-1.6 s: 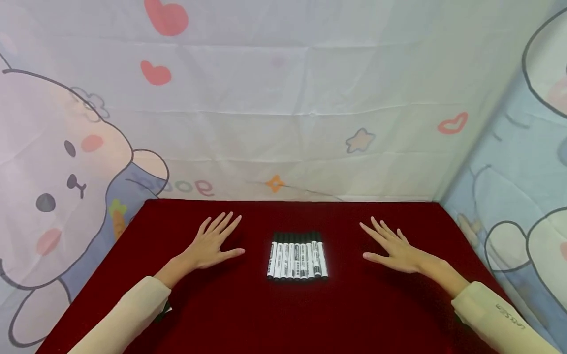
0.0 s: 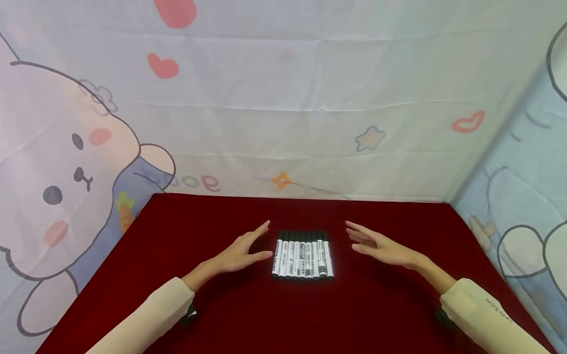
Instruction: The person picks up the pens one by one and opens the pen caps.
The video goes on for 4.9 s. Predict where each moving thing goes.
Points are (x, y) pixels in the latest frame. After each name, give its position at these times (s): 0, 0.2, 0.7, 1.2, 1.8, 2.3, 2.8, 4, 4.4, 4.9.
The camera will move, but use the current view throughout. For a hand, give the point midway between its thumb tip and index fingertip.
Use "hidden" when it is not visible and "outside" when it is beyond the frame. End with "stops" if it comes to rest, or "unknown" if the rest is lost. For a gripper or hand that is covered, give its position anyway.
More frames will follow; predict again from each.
white marker pen: (277, 258) (277, 258) (277, 258) (274, 259) (265, 254) (268, 243) (281, 243) (290, 244) (293, 247) (295, 245)
black pen cap: (281, 235) (281, 235) (281, 235) (280, 235) (279, 235) (288, 236) (302, 238) (313, 246) hidden hidden
left hand: (270, 232) (274, 232) (280, 237) (276, 242) (269, 239) (275, 235) (286, 238) (295, 242) (299, 244) (301, 241)
right hand: (344, 230) (342, 231) (340, 234) (340, 235) (339, 236) (336, 236) (325, 234) (304, 242) (309, 248) (313, 244)

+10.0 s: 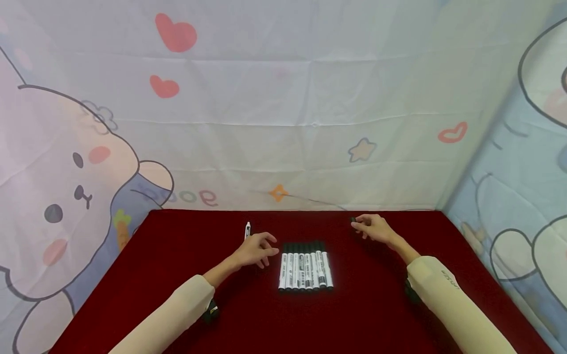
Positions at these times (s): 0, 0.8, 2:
left hand: (276, 242) (282, 254) (279, 260)

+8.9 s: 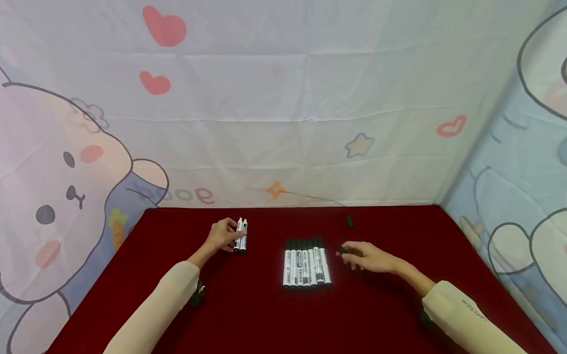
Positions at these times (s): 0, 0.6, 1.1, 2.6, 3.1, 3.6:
black pen cap: (341, 250) (344, 246) (349, 238) (355, 219) (354, 221) hidden
left hand: (243, 226) (244, 225) (258, 232) (286, 256) (285, 256) unknown
right hand: (336, 251) (338, 247) (343, 238) (350, 216) (350, 216) unknown

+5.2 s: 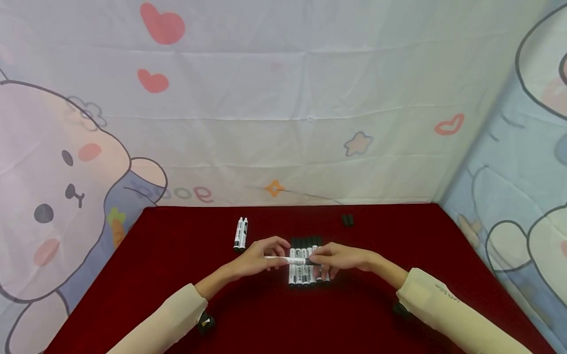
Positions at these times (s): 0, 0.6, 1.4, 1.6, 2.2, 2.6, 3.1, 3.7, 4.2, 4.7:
white marker pen: (287, 260) (292, 264) (293, 264) (292, 264) (293, 268) (277, 253) (270, 256) (261, 254) (252, 249) (243, 242)
black pen cap: (313, 262) hidden hidden hidden hidden (339, 245) (336, 259) (339, 261) stops
left hand: (286, 250) (290, 257) (295, 260) (295, 260) (293, 264) (276, 252) (274, 252) (265, 249) (256, 243) (247, 233)
right hand: (308, 257) (306, 267) (305, 267) (301, 267) (301, 269) (334, 249) (327, 259) (330, 263) stops

